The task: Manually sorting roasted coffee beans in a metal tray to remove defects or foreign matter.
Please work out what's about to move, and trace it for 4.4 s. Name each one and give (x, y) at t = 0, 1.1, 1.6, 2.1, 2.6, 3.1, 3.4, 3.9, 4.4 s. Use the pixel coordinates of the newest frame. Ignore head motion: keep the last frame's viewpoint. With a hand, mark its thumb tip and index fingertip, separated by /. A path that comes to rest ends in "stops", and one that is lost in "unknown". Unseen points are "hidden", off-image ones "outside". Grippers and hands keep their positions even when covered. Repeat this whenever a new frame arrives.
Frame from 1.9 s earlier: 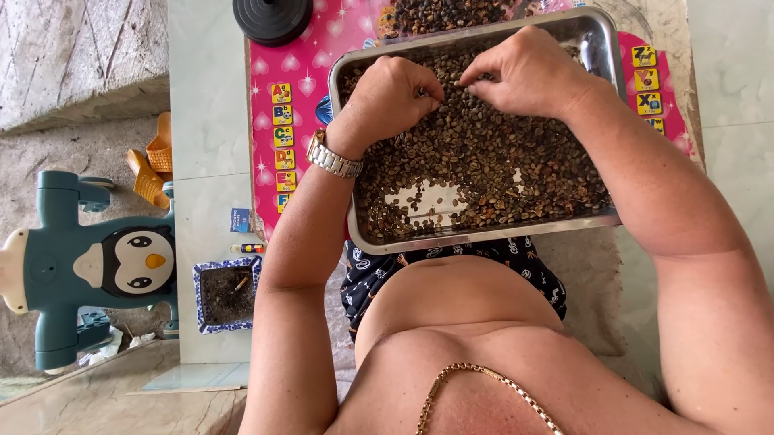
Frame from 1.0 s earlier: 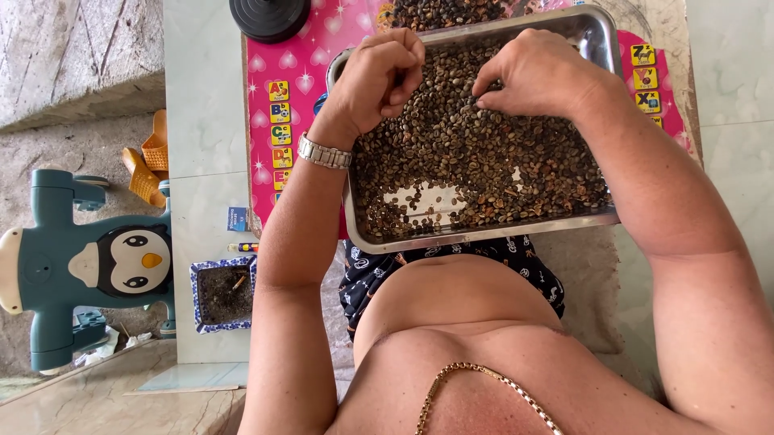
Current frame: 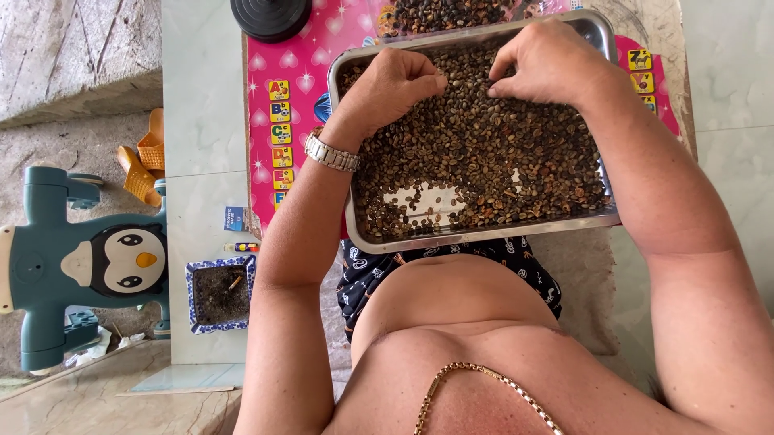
small dark coffee bean: hidden hidden (449, 89) hidden hidden hidden (436, 60) stops
left hand: (443, 85)/(433, 97) (430, 127)/(439, 119) (441, 89)/(436, 94) (425, 74)/(413, 94) (422, 47)/(424, 70) (433, 48)/(419, 93) (433, 56)/(428, 80) (433, 76)/(423, 85) (428, 76)/(423, 82)
right hand: (498, 92)/(501, 82) (478, 70)/(473, 57) (453, 104)/(452, 100) (465, 3)/(464, 20) (420, 73)/(421, 74) (437, 67)/(440, 73) (442, 62)/(454, 78) (454, 66)/(456, 77) (441, 70)/(457, 77)

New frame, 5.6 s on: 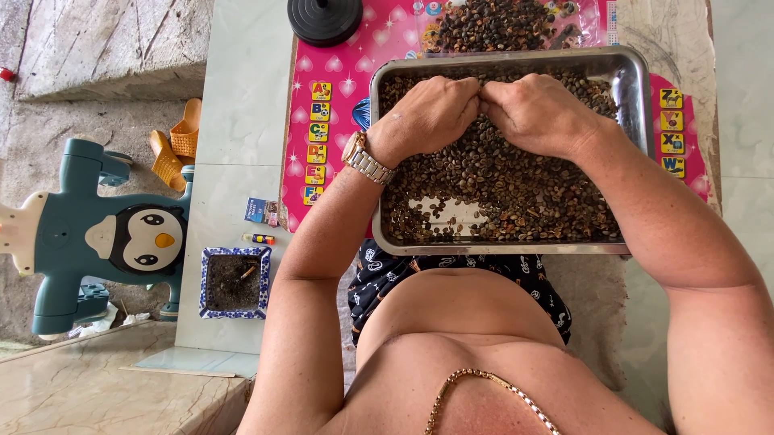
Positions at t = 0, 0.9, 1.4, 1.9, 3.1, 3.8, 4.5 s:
left hand: (474, 102)/(460, 113) (480, 95)/(473, 107) (470, 102)/(469, 114) outside/(469, 1) (453, 95)/(464, 100) (426, 134)/(439, 136) (443, 113)/(449, 114)
right hand: (487, 105)/(492, 112) (495, 92)/(491, 105) (490, 106)/(488, 115) outside/(511, 11) (533, 94)/(523, 88) (509, 107)/(491, 96) (494, 122)/(487, 112)

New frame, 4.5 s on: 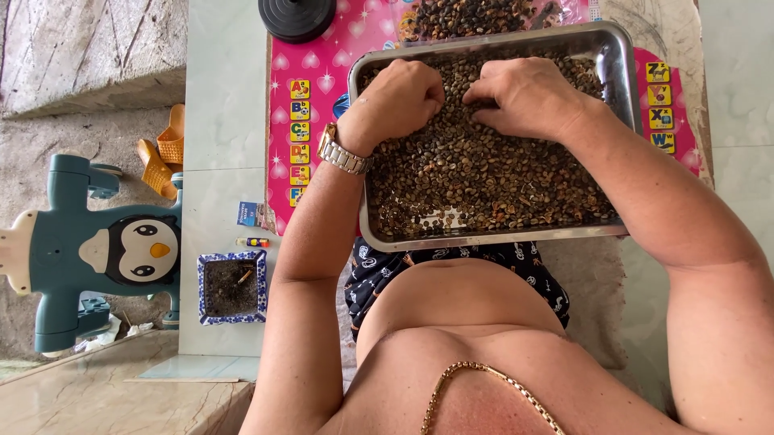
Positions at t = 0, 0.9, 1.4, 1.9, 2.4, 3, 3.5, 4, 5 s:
left hand: (427, 105)/(433, 106) (436, 123)/(442, 129) (447, 87)/(444, 87) (439, 91)/(450, 86) (428, 99)/(437, 99) (442, 79)/(445, 76) (435, 101)/(442, 94) (418, 172)/(418, 167) (456, 118)/(462, 112)
right hand: (481, 111)/(472, 101) (491, 99)/(480, 94) (491, 77)/(480, 65) (484, 98)/(475, 100) (465, 94)/(457, 96) (516, 57)/(511, 48) (503, 135)/(498, 131) (516, 84)/(530, 112) (519, 99)/(514, 102)

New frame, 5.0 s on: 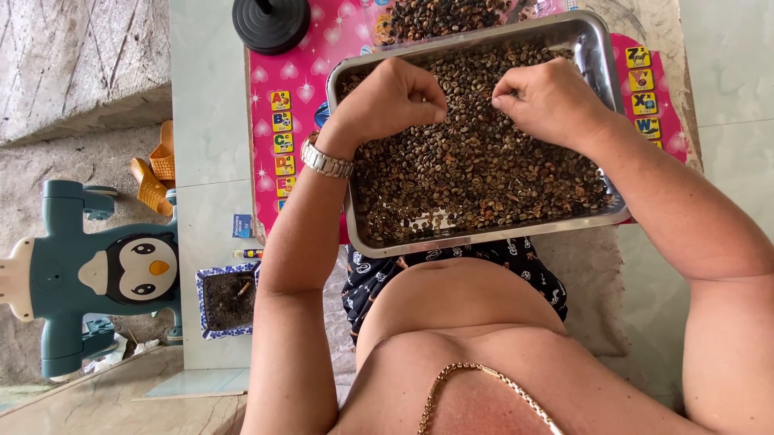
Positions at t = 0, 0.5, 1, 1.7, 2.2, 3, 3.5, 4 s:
left hand: (438, 119)/(444, 113) (440, 141)/(445, 141) (422, 66)/(411, 85) (420, 119)/(429, 118) (420, 99)/(418, 100) (428, 127)/(428, 119) (420, 106)/(419, 94) (418, 106)/(418, 101)
right hand: (503, 95)/(498, 98) (492, 110)/(485, 103) (496, 108)/(490, 105) (513, 61)/(521, 74) (457, 104)/(450, 105) (474, 75)/(462, 68) (472, 77)/(472, 65) (460, 60)/(465, 71)

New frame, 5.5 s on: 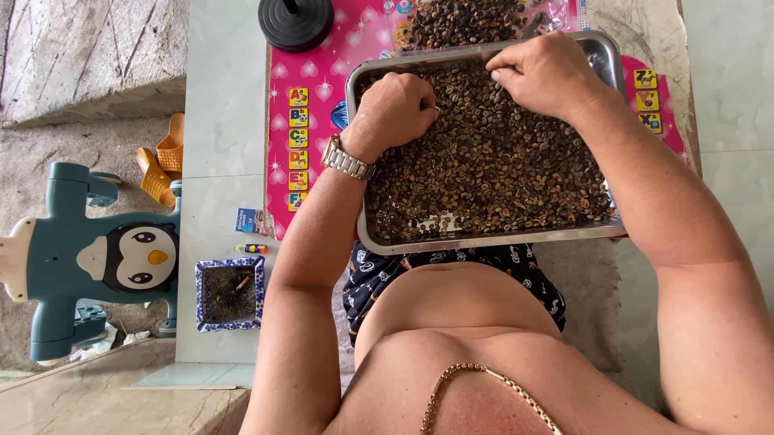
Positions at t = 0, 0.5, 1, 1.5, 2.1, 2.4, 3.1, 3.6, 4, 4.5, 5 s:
left hand: (425, 109)/(428, 111) (435, 105)/(438, 102) (477, 106)/(479, 103) (417, 48)/(427, 45) outside (435, 99)/(441, 108) (443, 120)/(449, 117) (445, 108)/(446, 103) (440, 137)/(442, 130) (432, 88)/(435, 89) (449, 157)/(453, 150)
right hand: (500, 67)/(492, 64) (494, 88)/(489, 90) (525, 55)/(519, 61) (499, 68)/(493, 68) outside (514, 103)/(505, 84) (468, 109)/(466, 109) (463, 106)/(463, 106) (467, 124)/(465, 122) (474, 82)/(483, 94) (468, 129)/(467, 128)

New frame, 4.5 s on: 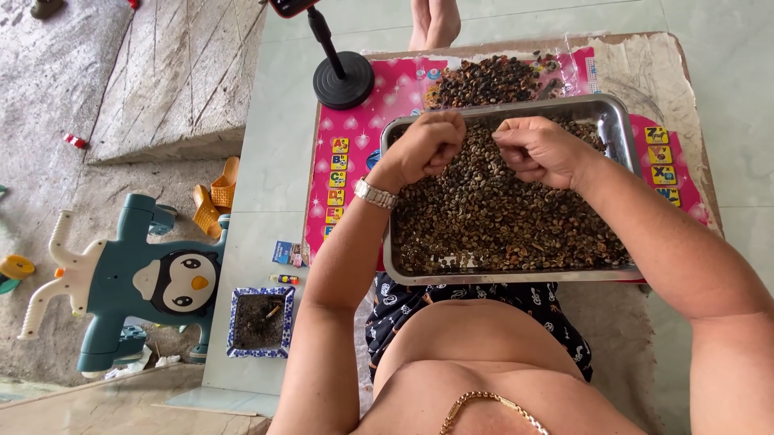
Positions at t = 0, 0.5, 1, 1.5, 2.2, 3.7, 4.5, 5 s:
left hand: (458, 136)/(461, 137) (472, 197)/(477, 191) (456, 133)/(468, 140) (476, 182)/(474, 180) (469, 182)/(471, 177) (475, 187)/(476, 185) (477, 195)/(481, 190) (472, 180)/(473, 174)
right hand: (496, 132)/(504, 142) (490, 172)/(490, 172) (487, 143)/(497, 166) (503, 137)/(500, 153) (498, 158)/(498, 167) (494, 149)/(501, 163) (523, 136)/(511, 140) (493, 210)/(488, 206)

